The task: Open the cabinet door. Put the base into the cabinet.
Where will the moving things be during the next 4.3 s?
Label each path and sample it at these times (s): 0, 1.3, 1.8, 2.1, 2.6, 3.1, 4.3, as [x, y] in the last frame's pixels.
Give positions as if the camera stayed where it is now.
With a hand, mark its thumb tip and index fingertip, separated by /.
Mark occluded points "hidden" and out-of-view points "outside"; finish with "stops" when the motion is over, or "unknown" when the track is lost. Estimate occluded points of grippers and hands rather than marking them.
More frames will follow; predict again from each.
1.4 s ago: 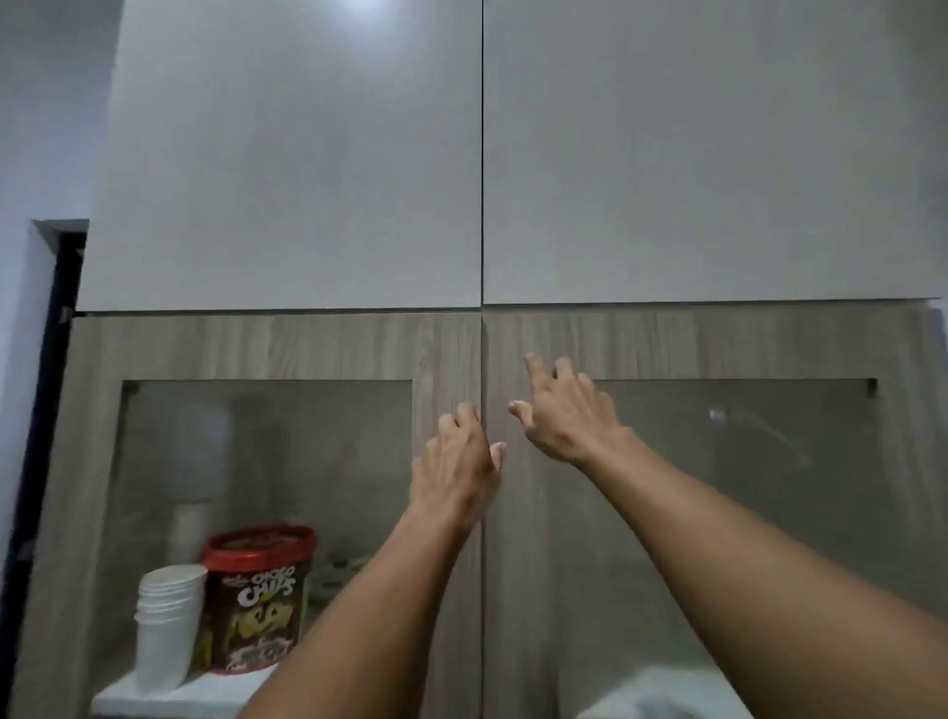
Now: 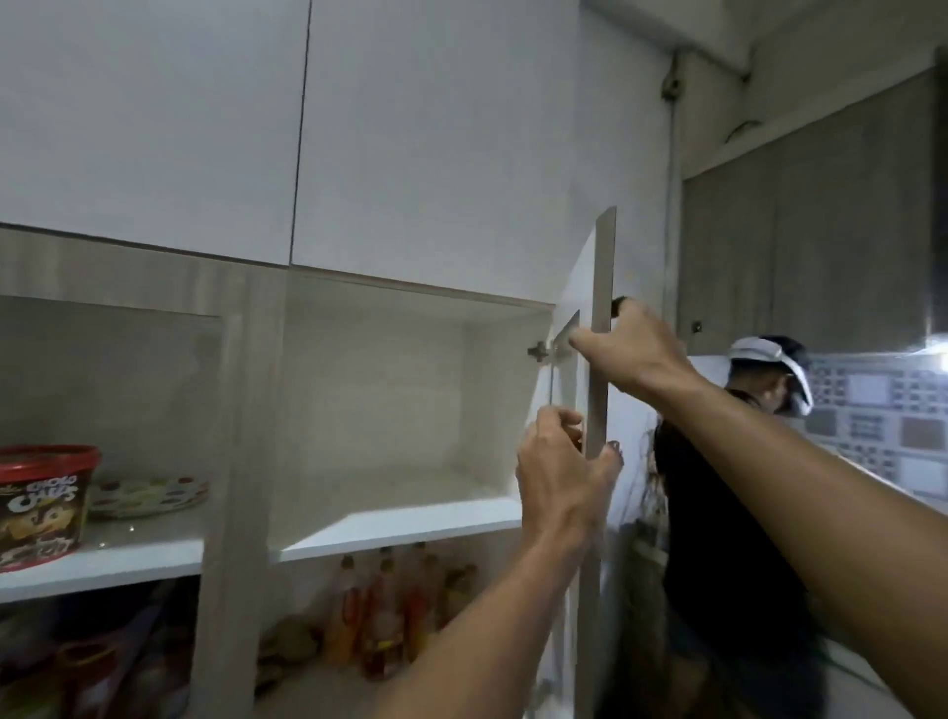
round black kettle base: hidden hidden outside outside outside outside [368, 511]
round black kettle base: hidden hidden outside outside outside outside [455, 490]
left hand: [618, 443]/[584, 420] [721, 594]/[664, 538] outside outside outside outside [365, 544]/[341, 483]
right hand: [571, 332]/[588, 336] [716, 471]/[714, 454] [175, 691]/[191, 650] outside outside outside [417, 530]/[442, 477]

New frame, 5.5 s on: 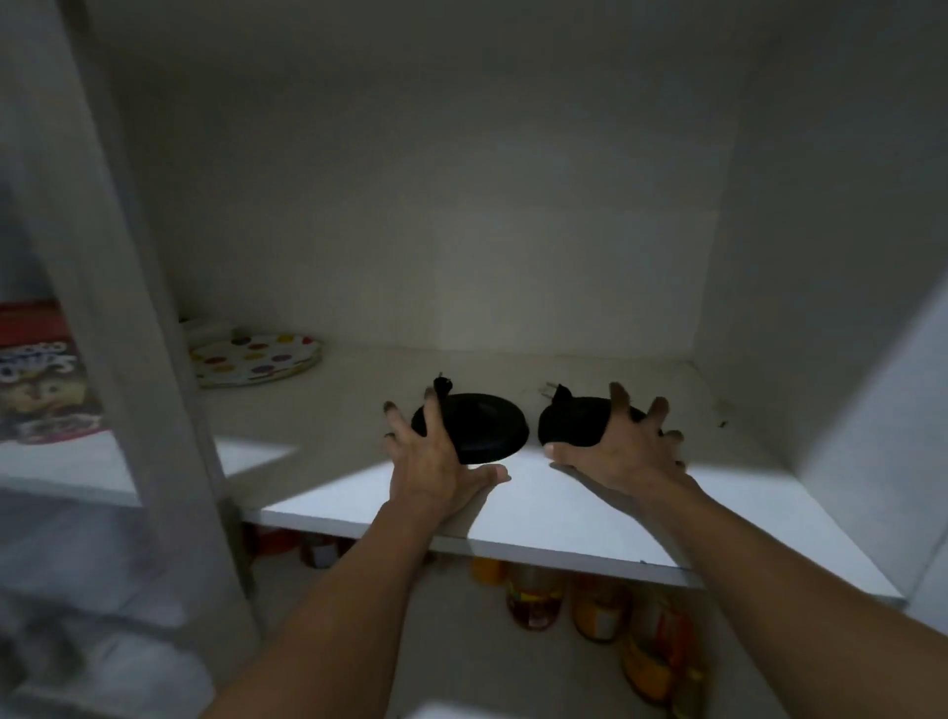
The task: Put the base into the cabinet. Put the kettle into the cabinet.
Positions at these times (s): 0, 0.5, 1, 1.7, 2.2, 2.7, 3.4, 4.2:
round black kettle base: [590, 422] [580, 468] stops
steel kettle with black lid: hidden hidden hidden hidden hidden hidden [402, 321] [440, 346]
steel kettle with silver-rimmed lid: hidden hidden hidden hidden hidden hidden [649, 342] [601, 365]
left hand: [509, 470]/[431, 388] outside unknown
right hand: [543, 450]/[612, 390] outside unknown

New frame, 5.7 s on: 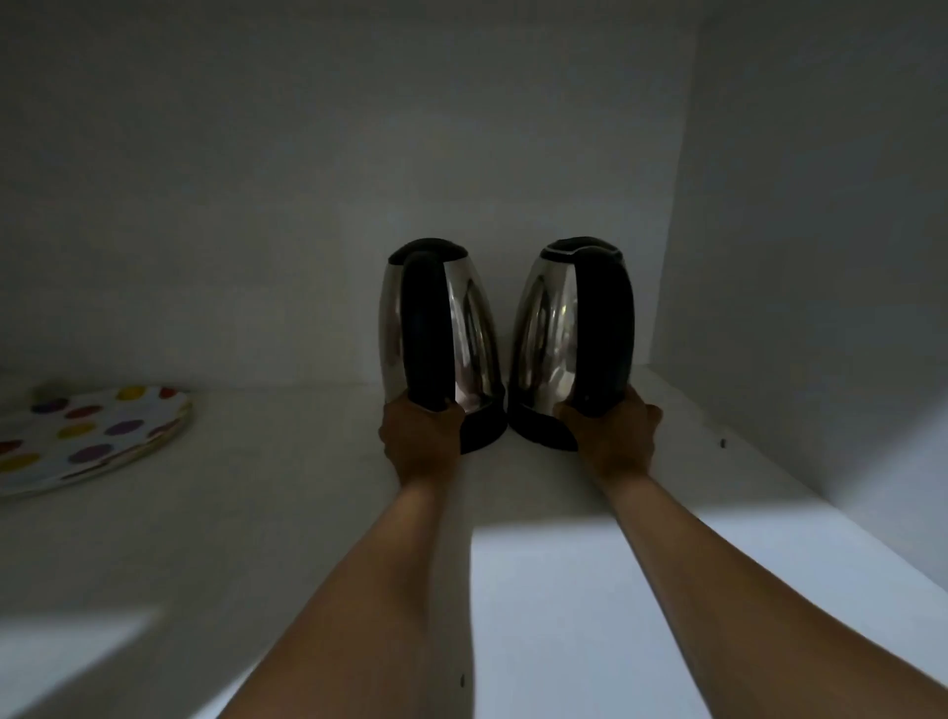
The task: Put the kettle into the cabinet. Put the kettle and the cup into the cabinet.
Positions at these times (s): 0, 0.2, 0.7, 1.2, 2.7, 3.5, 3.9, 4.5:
round black kettle base: [462, 433] [464, 417] [457, 416] [442, 414] stops
round black kettle base: [560, 430] [553, 413] [550, 407] [563, 409] stops
steel kettle with silver-rimmed lid: [573, 338] [564, 325] [558, 320] [557, 328] stops
left hand: [449, 403]/[428, 399] [456, 386]/[433, 384] [453, 407]/[403, 397] [224, 641]/[136, 570] unknown
right hand: [561, 408]/[598, 391] [547, 389]/[585, 375] [553, 393]/[610, 376] [505, 524]/[538, 479] unknown

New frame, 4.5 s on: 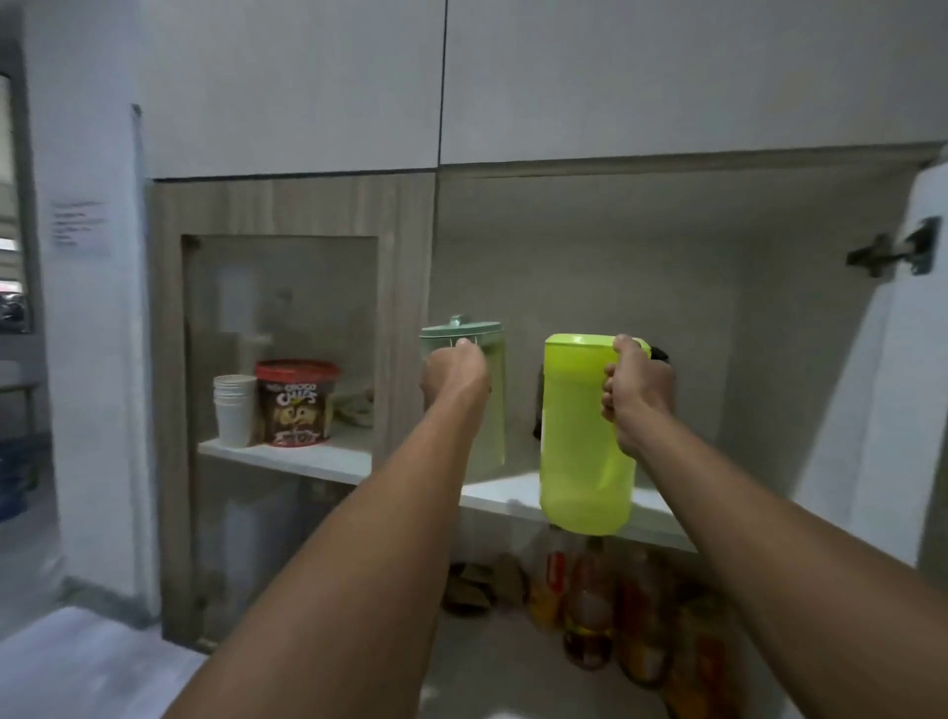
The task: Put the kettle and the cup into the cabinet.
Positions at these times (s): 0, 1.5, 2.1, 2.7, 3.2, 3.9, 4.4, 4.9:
yellow-green plastic pitcher: [590, 433] [517, 378] stops
left hand: [462, 348]/[474, 364] [472, 365]/[469, 381] [487, 371]/[475, 384] [411, 400]/[393, 405] outside unknown
right hand: [619, 339]/[601, 369] [510, 338]/[506, 363] [532, 368]/[544, 389] [474, 414]/[491, 423] outside unknown

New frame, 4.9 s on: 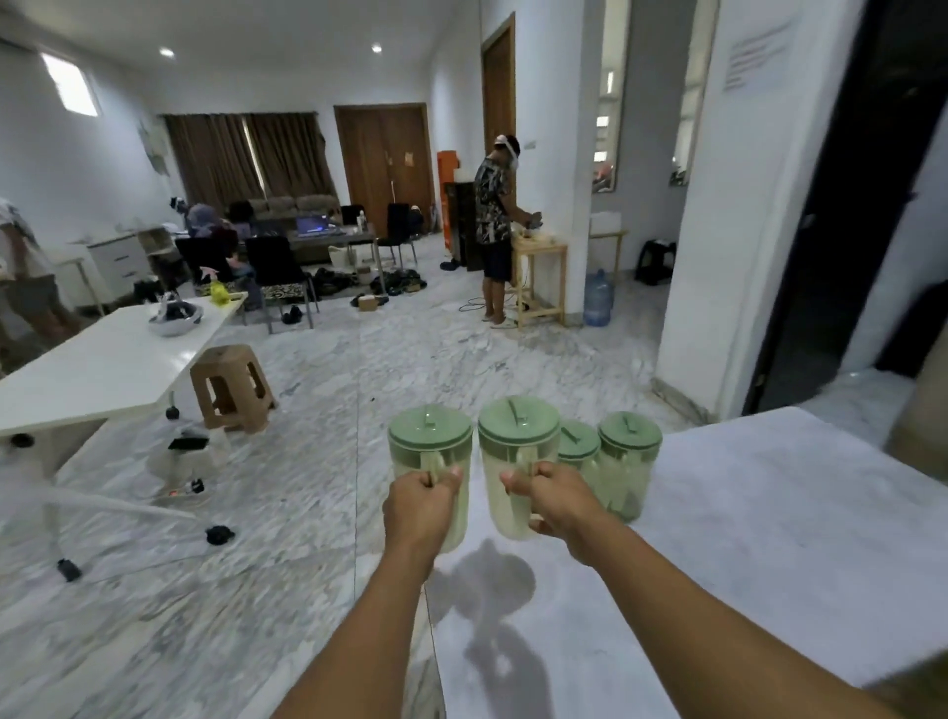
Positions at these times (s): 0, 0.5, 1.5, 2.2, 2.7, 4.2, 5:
clear jug with green lid: [431, 474] [774, 431] hidden hidden hidden hidden hidden
clear jug with green lid: [520, 465] outside hidden hidden hidden hidden hidden
left hand: [457, 463]/[457, 497] [879, 426]/[845, 478] unknown
right hand: [499, 474]/[507, 485] outside unknown

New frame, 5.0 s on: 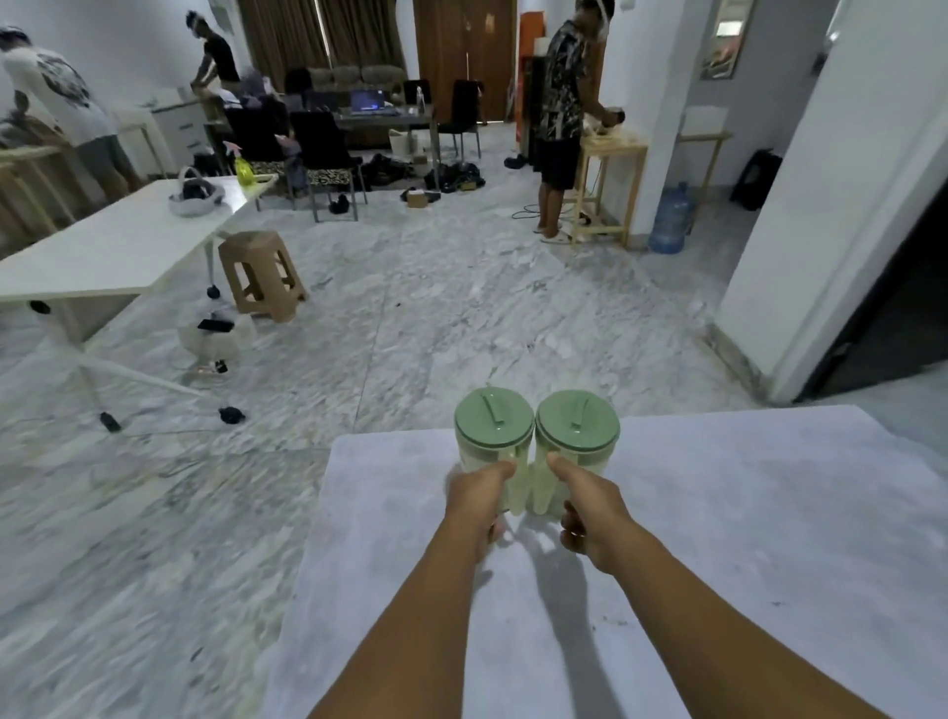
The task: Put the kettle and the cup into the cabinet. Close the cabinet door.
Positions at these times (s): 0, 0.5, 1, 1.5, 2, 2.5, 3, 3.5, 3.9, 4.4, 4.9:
clear jug with green lid: [495, 448] [488, 472] [862, 594] hidden hidden hidden hidden hidden hidden hidden hidden
clear jug with green lid: [573, 451] [586, 492] outside hidden hidden hidden hidden hidden hidden hidden hidden
left hand: [513, 464]/[504, 476] [506, 473]/[504, 471] outside/[945, 604] unknown
right hand: [546, 460]/[546, 487] [596, 484]/[595, 482] outside unknown

